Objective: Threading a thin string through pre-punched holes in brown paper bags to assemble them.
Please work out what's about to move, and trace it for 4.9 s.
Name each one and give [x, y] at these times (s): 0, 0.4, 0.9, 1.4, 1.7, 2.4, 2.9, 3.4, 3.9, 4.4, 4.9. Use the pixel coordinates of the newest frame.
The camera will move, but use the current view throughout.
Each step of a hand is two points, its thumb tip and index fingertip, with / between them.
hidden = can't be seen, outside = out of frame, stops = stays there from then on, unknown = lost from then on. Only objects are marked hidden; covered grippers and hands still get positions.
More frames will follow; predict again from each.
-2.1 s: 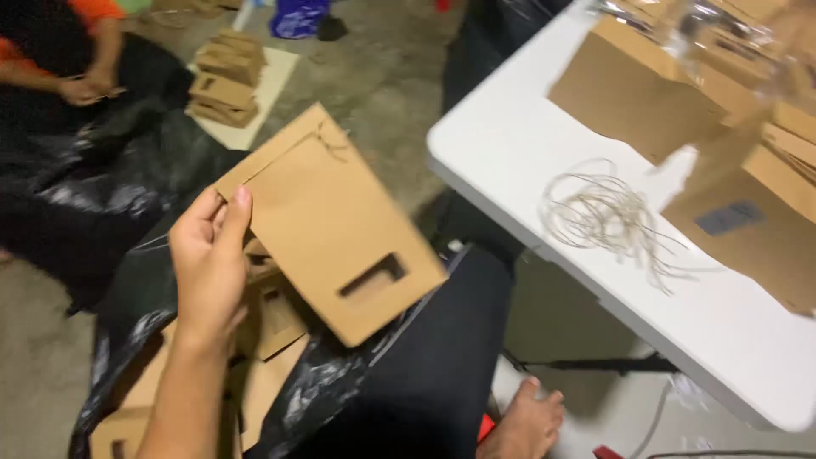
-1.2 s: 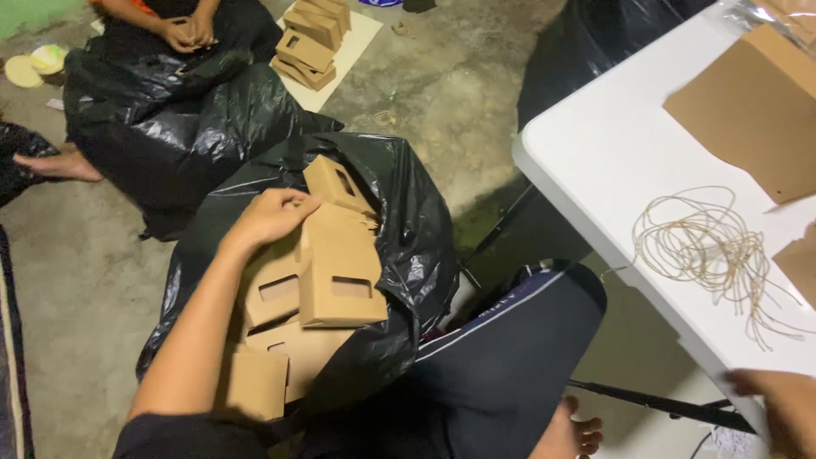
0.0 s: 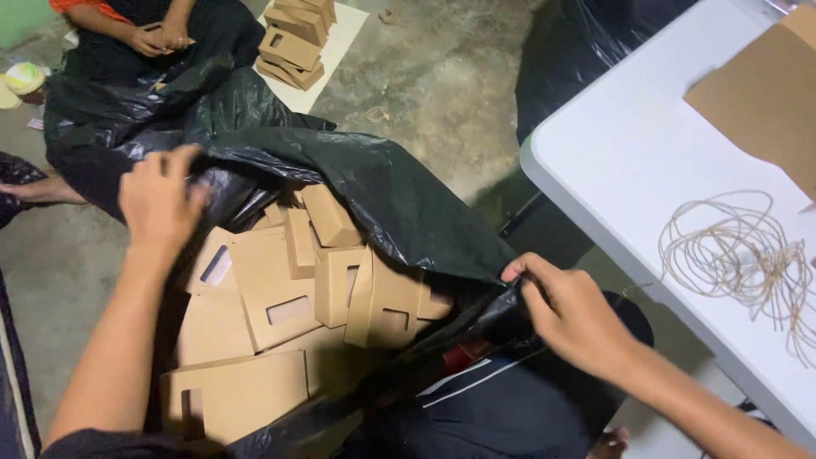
large black plastic sack: [334, 261] [477, 217] stops
brown paper bag with punched flap: [762, 99] [762, 99] [762, 99] [762, 99] [762, 99] [762, 99] outside outside [808, 423] [769, 402] [742, 400]
left hand: [200, 189]/[192, 147] [321, 117]/[326, 95] [722, 227]/[718, 200] [770, 179]/[767, 186] outside outside outside outside outside outside/[791, 303] [777, 312]/[773, 295]
right hand: [532, 289]/[509, 281] [759, 324]/[739, 279] [727, 229]/[773, 178] outside outside outside outside outside outside outside outside

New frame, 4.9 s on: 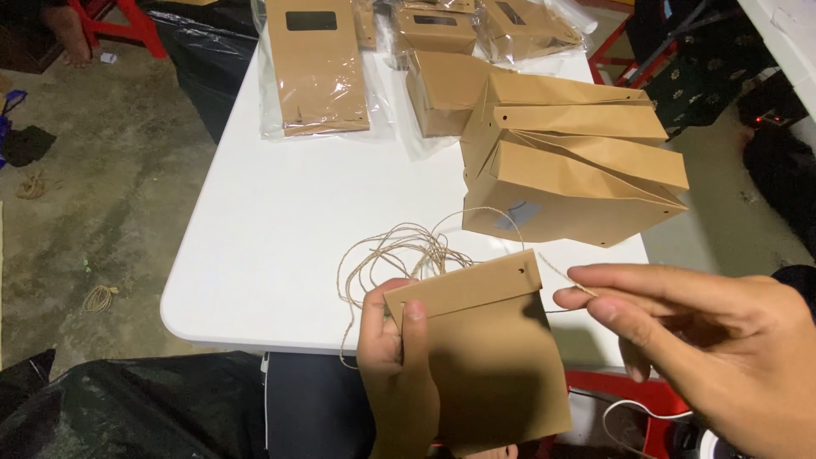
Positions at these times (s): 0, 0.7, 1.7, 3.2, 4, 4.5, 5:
brown paper bag with punched flap: [482, 354] [498, 359] [523, 388] [494, 405] [498, 403] [502, 396] [503, 394]
single piece of thin twine: [548, 265] [511, 312] [532, 332] [527, 344] [532, 342] [538, 340] [548, 368]
left hand: [414, 308]/[417, 284] [450, 325]/[440, 272] [487, 336]/[510, 323] [477, 321]/[505, 313] [482, 313]/[521, 313] [486, 322]/[508, 323] [486, 330]/[512, 286]
right hand: [602, 316]/[581, 282] [544, 379]/[521, 346] [582, 307]/[583, 271] [582, 378]/[570, 351] [577, 372]/[564, 354] [576, 372]/[556, 347] [548, 434]/[547, 391]

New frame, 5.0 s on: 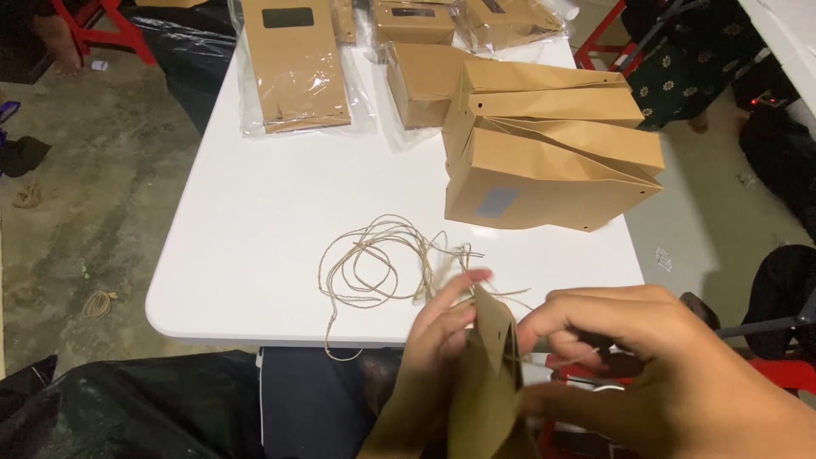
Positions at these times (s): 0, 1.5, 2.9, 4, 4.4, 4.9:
brown paper bag with punched flap: [487, 380] [471, 386] [475, 388] [464, 391] [473, 382] [467, 380]
single piece of thin twine: [525, 351] [507, 309] [500, 301] [494, 300] [493, 294] [485, 286]
left hand: [467, 316]/[494, 273] [464, 385]/[472, 287] [465, 400]/[485, 306] [465, 382]/[500, 300] [469, 378]/[490, 291] [461, 372]/[458, 289]
right hand: [526, 416]/[523, 372] [545, 360]/[515, 295] [500, 347]/[489, 343] [496, 353]/[483, 344] [499, 344]/[486, 327] [497, 383]/[479, 336]

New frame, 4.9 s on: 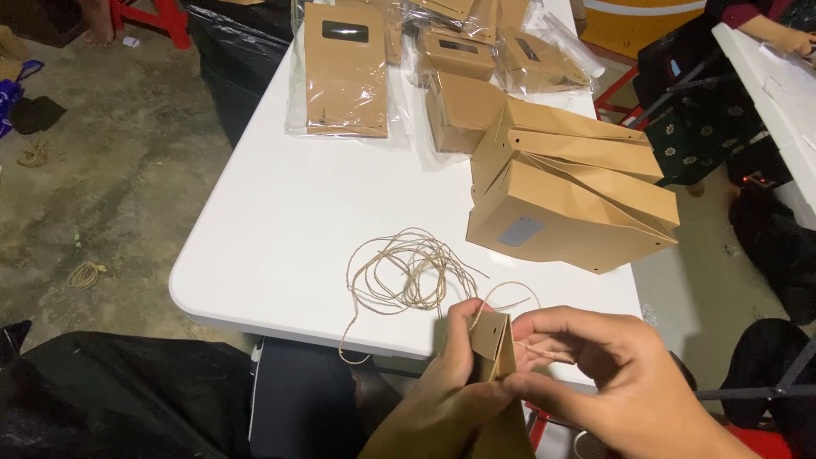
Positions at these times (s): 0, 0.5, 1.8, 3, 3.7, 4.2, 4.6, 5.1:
brown paper bag with punched flap: [495, 389] [492, 391] [483, 376] [450, 371] stops
single piece of thin twine: [518, 303] [519, 308] [504, 339] [541, 348] [568, 308] [511, 352] [508, 358] [503, 363]
left hand: [507, 376]/[483, 304] [497, 382]/[489, 303] [510, 382]/[462, 285] [527, 392]/[441, 282] [511, 390]/[446, 272] [505, 390]/[455, 281] stops
right hand: [521, 396]/[507, 349] [530, 357]/[510, 337] [678, 387]/[721, 390] [669, 399]/[639, 406] [812, 321]/[716, 330] [623, 367]/[614, 390] [576, 401]/[580, 413] [552, 387]/[556, 405]

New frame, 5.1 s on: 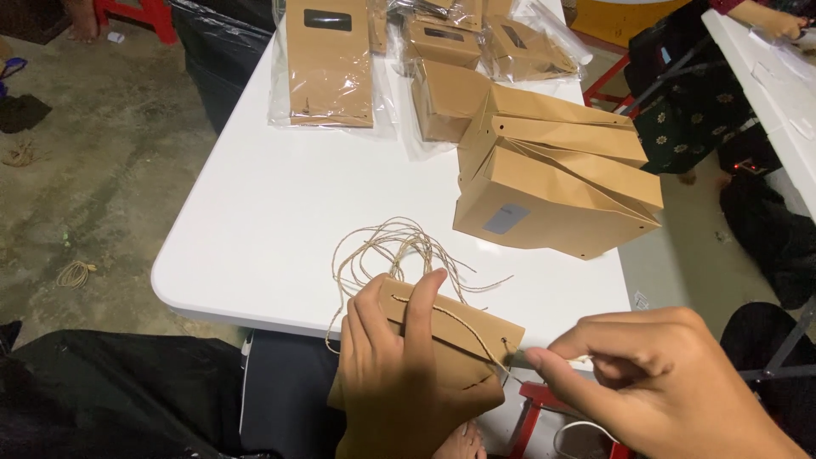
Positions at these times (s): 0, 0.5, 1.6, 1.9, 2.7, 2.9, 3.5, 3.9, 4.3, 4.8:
brown paper bag with punched flap: [436, 360] [448, 363] [473, 374] [474, 386] [476, 383] [481, 382] [471, 373] stops
single piece of thin twine: [491, 351] [490, 365] [491, 362] [458, 366] [461, 351] [463, 347] [465, 345] [462, 349] [461, 348] [483, 335]
left hand: [494, 371]/[442, 272] [507, 381]/[458, 276] [505, 428]/[484, 300] [501, 436]/[488, 304] [478, 388]/[481, 277] [491, 385]/[476, 272] [499, 386]/[465, 272] [519, 381]/[455, 272] [531, 379]/[450, 270] [480, 390]/[463, 273]
right hand: [539, 373]/[543, 391] [524, 361]/[553, 378] [507, 380]/[497, 302] [635, 345]/[529, 249] [515, 373]/[529, 355] [521, 358]/[519, 337] [524, 348]/[517, 334] [524, 345]/[518, 334] [516, 344]/[509, 325] [546, 377]/[560, 370]

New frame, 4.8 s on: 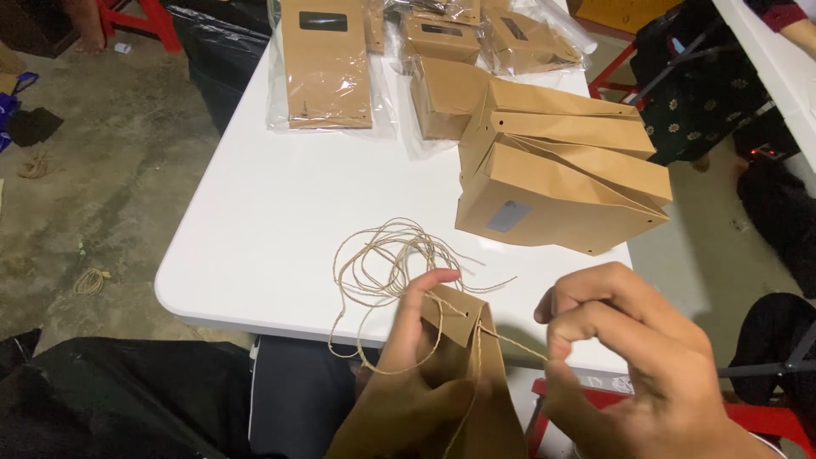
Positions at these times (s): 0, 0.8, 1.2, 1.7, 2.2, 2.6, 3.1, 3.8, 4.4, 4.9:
brown paper bag with punched flap: [469, 376] [475, 381] [478, 386] [488, 393] [503, 381] [498, 400] [498, 397] [521, 377] [457, 397] [500, 384]
single piece of thin twine: [478, 334] [480, 335] [464, 345] [474, 346] [512, 318] [480, 332] [519, 337] [524, 331] [532, 353] [500, 334]
left hand: [475, 391]/[458, 271] [485, 376]/[485, 284] [489, 392]/[491, 292] [494, 366]/[513, 304] [511, 421]/[498, 299] [436, 336]/[435, 291] [477, 294]/[499, 329] [492, 296]/[492, 313] [472, 305]/[475, 312] [502, 349]/[495, 341]
right hand: [544, 376]/[557, 369] [543, 400]/[524, 350] [507, 437]/[455, 385] [507, 397]/[500, 388] [558, 318]/[533, 310] [535, 326]/[515, 313] [556, 323]/[532, 306] [544, 297]/[524, 274] [640, 285]/[619, 211] [519, 345]/[510, 338]

